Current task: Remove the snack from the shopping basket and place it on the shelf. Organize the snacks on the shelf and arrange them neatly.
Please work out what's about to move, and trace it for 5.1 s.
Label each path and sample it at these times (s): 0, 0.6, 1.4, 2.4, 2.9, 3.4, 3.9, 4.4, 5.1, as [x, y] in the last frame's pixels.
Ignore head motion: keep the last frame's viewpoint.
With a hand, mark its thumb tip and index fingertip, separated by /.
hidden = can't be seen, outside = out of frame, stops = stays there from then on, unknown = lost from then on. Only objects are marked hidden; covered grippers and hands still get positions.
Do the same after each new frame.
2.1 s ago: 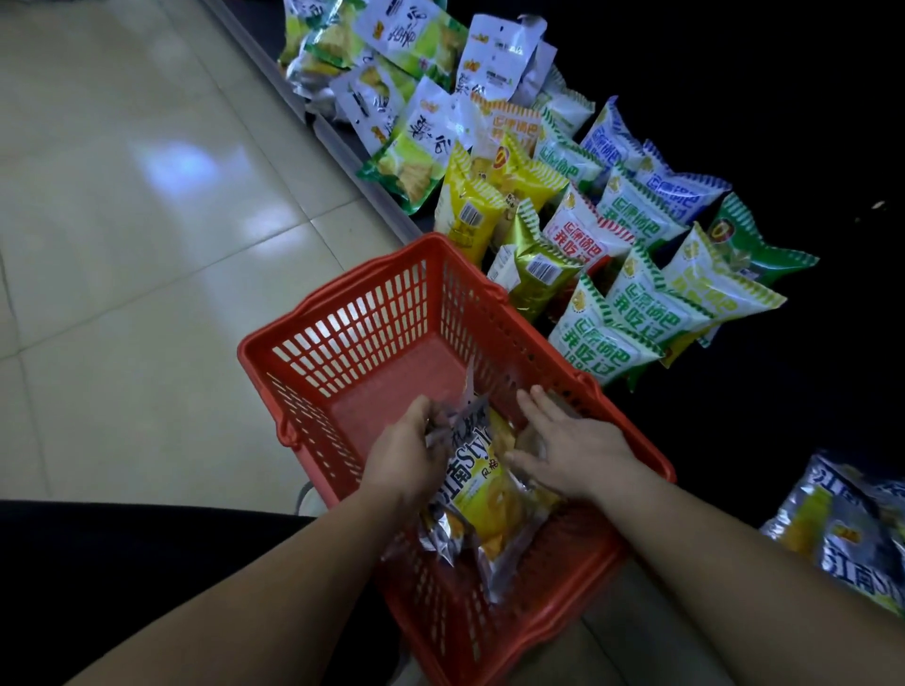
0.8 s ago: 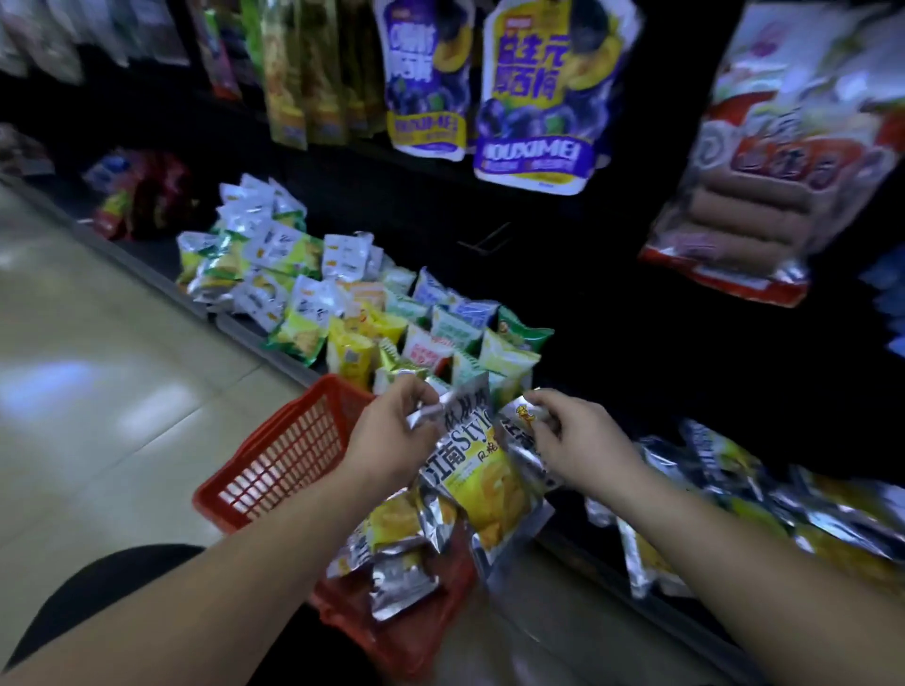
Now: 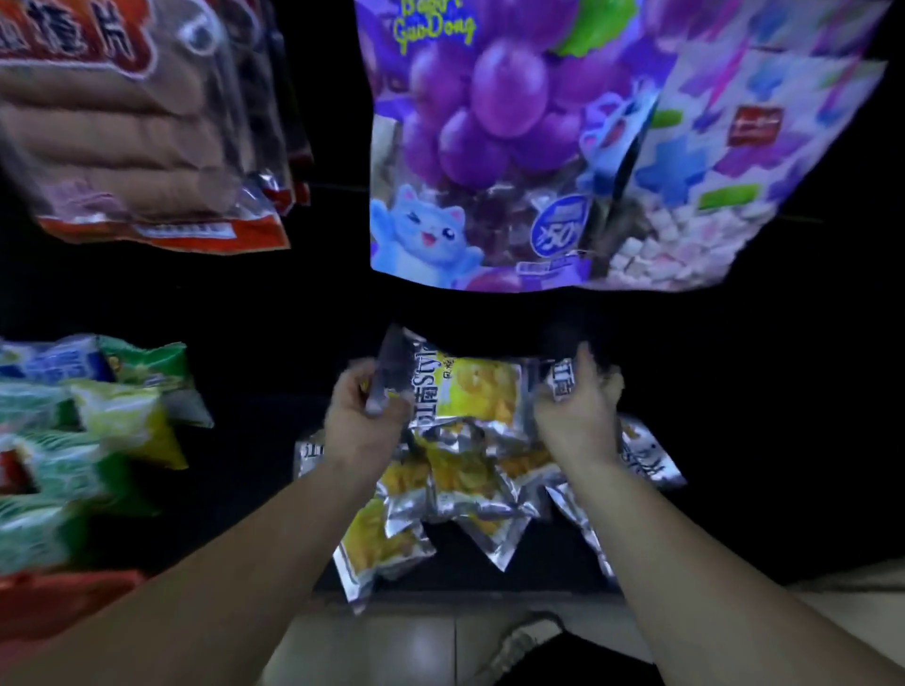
red shopping basket: [57, 608] [57, 608] [57, 608] [57, 608] [57, 608] [57, 608] [57, 608] outside outside
small bunch of silver and yellow snack bags: outside outside outside outside [161, 553] [415, 429] [391, 422] stops
left hand: [412, 398]/[390, 375] [267, 575]/[244, 524] outside outside [106, 582]/[107, 575] [375, 459]/[375, 436] [205, 665]/[195, 608] outside [256, 460]/[248, 452]
right hand: [544, 388]/[582, 346] [266, 503]/[283, 485] outside outside [150, 528]/[181, 496] [416, 454]/[429, 417] [237, 547]/[235, 505] outside [317, 461]/[314, 462]

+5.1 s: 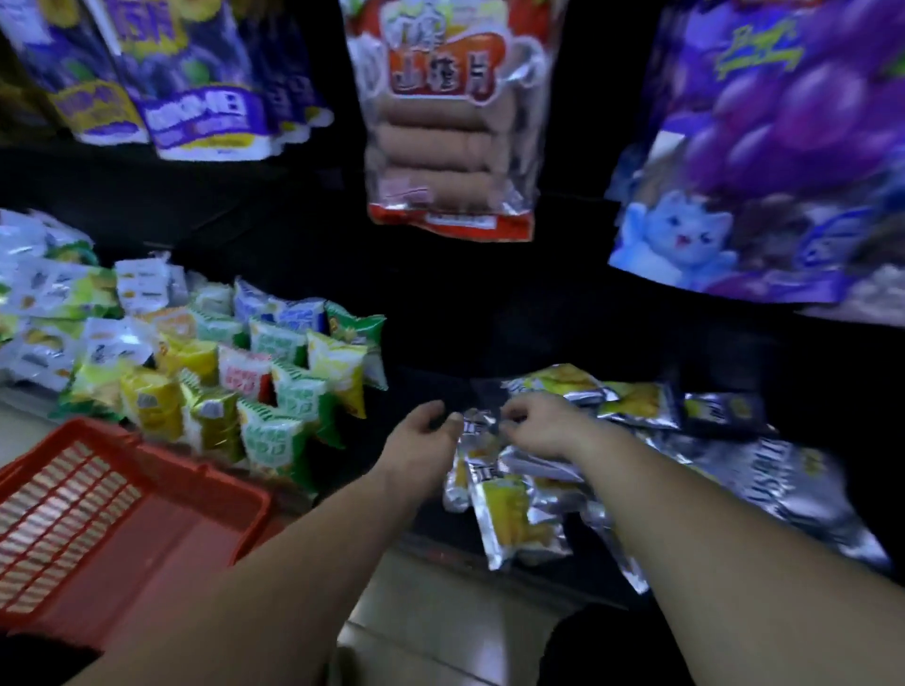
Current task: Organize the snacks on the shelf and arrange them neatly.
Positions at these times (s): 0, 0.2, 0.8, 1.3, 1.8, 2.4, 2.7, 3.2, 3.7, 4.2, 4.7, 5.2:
small bunch of silver and yellow snack bags: [552, 410] [547, 411] [558, 423] [603, 426] [590, 403] [590, 403] hidden hidden hidden hidden hidden hidden
silver and yellow chip bag: [464, 467] [464, 467] [464, 467] [464, 467] [489, 464] [496, 476] [443, 419] [455, 391] [445, 378] [439, 377] stops
left hand: [461, 414]/[448, 408] [523, 415]/[520, 415] [570, 456]/[528, 416] [610, 466]/[571, 421] [478, 441]/[481, 421] [482, 473]/[478, 453] [414, 439]/[420, 425] [421, 415]/[425, 386] [437, 422]/[432, 389] [426, 418]/[421, 394] [428, 433]/[423, 425] [431, 437]/[431, 424]
right hand: [502, 429]/[496, 430] [578, 432]/[574, 405] [608, 474]/[651, 442] [669, 477]/[700, 434] [517, 445]/[531, 412] [505, 438]/[508, 417] [481, 406]/[489, 375] [455, 416]/[456, 367] [446, 398]/[449, 364] [438, 393]/[441, 363] [439, 410]/[437, 377] [437, 414]/[426, 385]

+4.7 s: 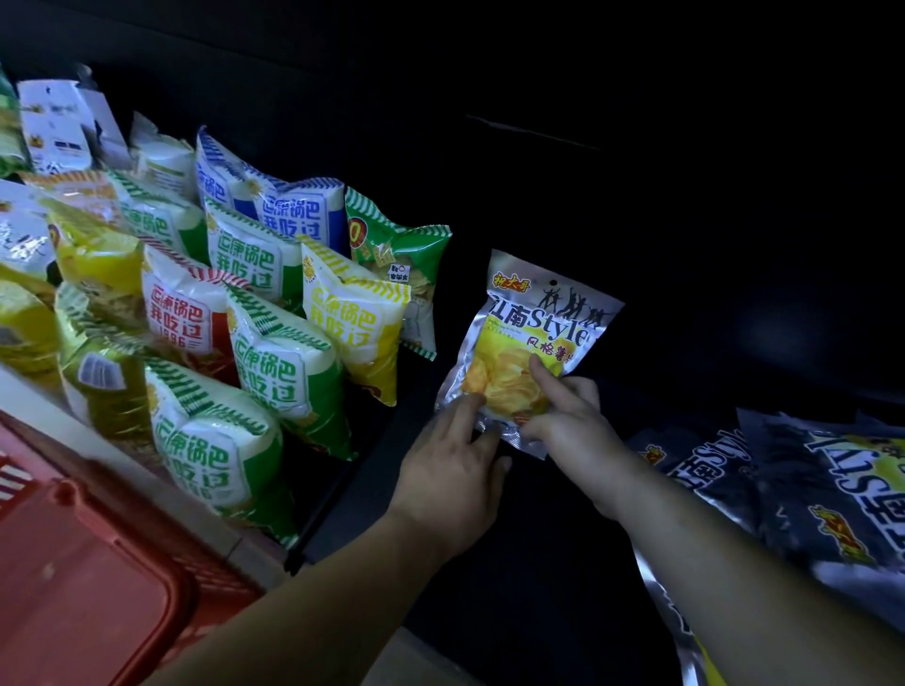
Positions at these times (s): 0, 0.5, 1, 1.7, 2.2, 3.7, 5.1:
silver and yellow chip bag: [520, 354] [524, 351] [524, 351] [520, 352] [554, 307] stops
silver and yellow chip bag: [837, 481] [837, 481] [837, 481] [837, 481] [837, 481] [739, 422] [539, 504]
left hand: [501, 459]/[491, 436] [506, 467]/[503, 435] [506, 464]/[506, 421] [500, 440]/[488, 400] [613, 467]/[587, 399] outside [443, 525]/[452, 526]
right hand: [529, 422]/[529, 356] [525, 430]/[510, 371] [516, 431]/[508, 384] [544, 413]/[543, 373] [727, 488]/[692, 435] outside [591, 528]/[579, 450]

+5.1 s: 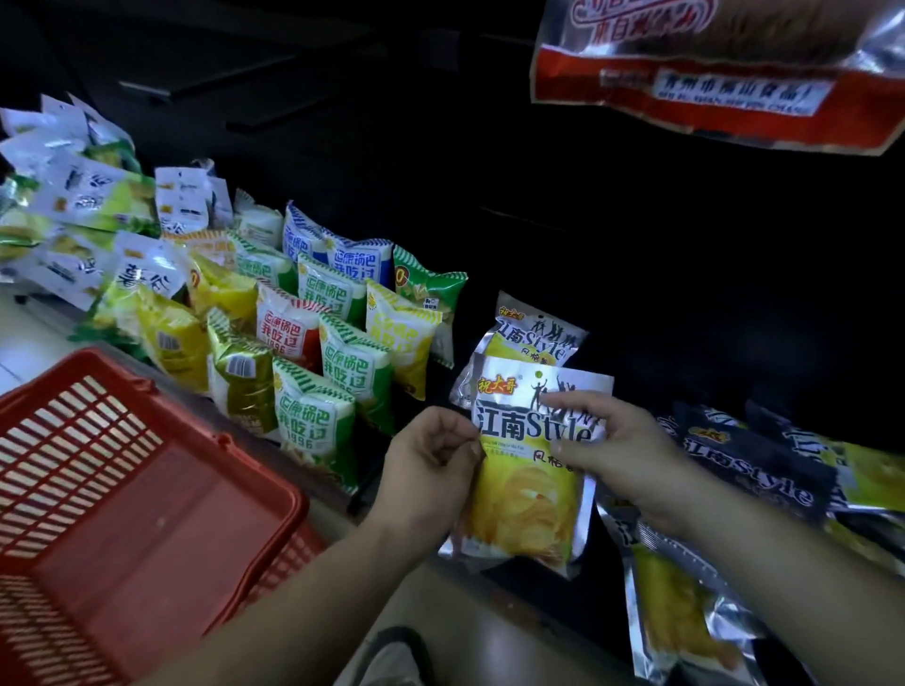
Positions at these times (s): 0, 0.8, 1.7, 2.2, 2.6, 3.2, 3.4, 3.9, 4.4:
silver and yellow chip bag: [529, 464] [525, 460] [506, 400] [515, 396] [525, 393] [511, 386] [509, 385] [520, 383] [520, 383]
silver and yellow chip bag: [749, 474] [749, 474] [749, 474] [749, 474] [749, 474] [749, 474] [749, 474] [714, 500] [727, 476]
left hand: [467, 448]/[473, 444] [455, 446]/[470, 419] [475, 433]/[471, 388] [502, 431]/[488, 387] [509, 430]/[498, 379] [499, 424]/[483, 378] [496, 427]/[482, 387] [652, 585]/[662, 567] [789, 586]/[742, 498]
right hand: [550, 443]/[543, 399] [538, 448]/[545, 379] [502, 411]/[524, 358] [517, 416]/[535, 375] [519, 424]/[535, 384] [508, 424]/[523, 383] [519, 419]/[528, 383] [754, 546]/[757, 516] [792, 524]/[797, 489]

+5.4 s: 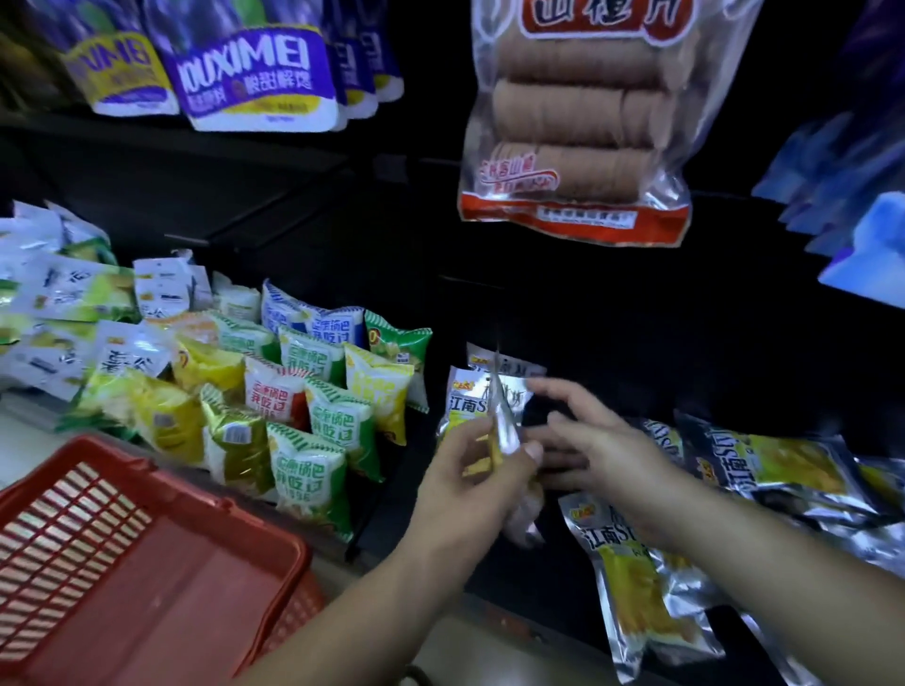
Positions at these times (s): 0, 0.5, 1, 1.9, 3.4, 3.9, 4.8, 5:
silver and yellow chip bag: [509, 446] [474, 443] [479, 455] [491, 465] [472, 473] [476, 418] stops
silver and yellow chip bag: [636, 587] [636, 587] [636, 587] [636, 587] [636, 587] [636, 587] [562, 539] [506, 517]
left hand: [536, 456]/[511, 425] [454, 455]/[458, 463] [440, 502]/[450, 450] [438, 506]/[460, 452] [470, 525]/[454, 479] [610, 610]/[583, 562] [530, 572]/[526, 509] [478, 548]/[469, 484]
right hand: [535, 428]/[516, 391] [501, 480]/[484, 421] [540, 472]/[509, 426] [547, 484]/[526, 446] [521, 498]/[519, 452] [658, 535]/[646, 510] [578, 519]/[597, 511] [513, 521]/[527, 501]

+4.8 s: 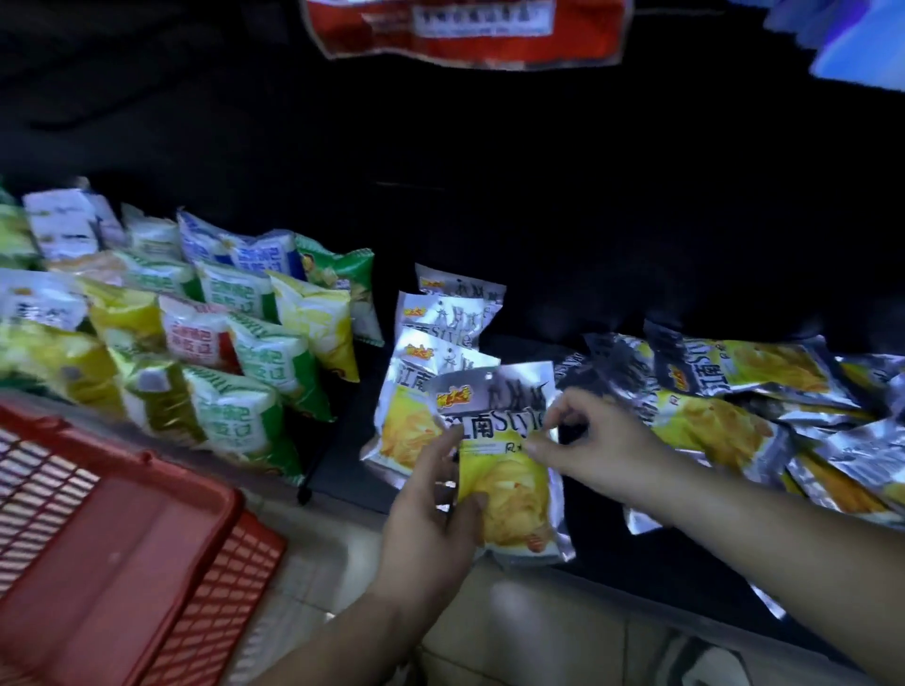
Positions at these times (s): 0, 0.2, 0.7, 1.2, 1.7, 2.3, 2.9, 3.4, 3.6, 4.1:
silver and yellow chip bag: [506, 464] [443, 446] [411, 434] [400, 417] [408, 428] [404, 437] [397, 434] [392, 425] [415, 420] [415, 420]
left hand: [475, 501]/[467, 436] [417, 481]/[404, 414] [389, 495]/[374, 422] [408, 483]/[391, 426] [378, 427]/[372, 400] [362, 428]/[358, 411] [386, 491]/[366, 441] [439, 459]/[456, 421] [533, 451]/[554, 392] [626, 415]/[593, 397]
right hand: [522, 442]/[546, 432] [454, 450]/[467, 427] [431, 437]/[441, 412] [420, 424]/[420, 390] [405, 451]/[417, 385] [393, 459]/[419, 393] [407, 432]/[421, 396] [510, 430]/[522, 447] [627, 455]/[638, 475] [735, 417]/[729, 354]

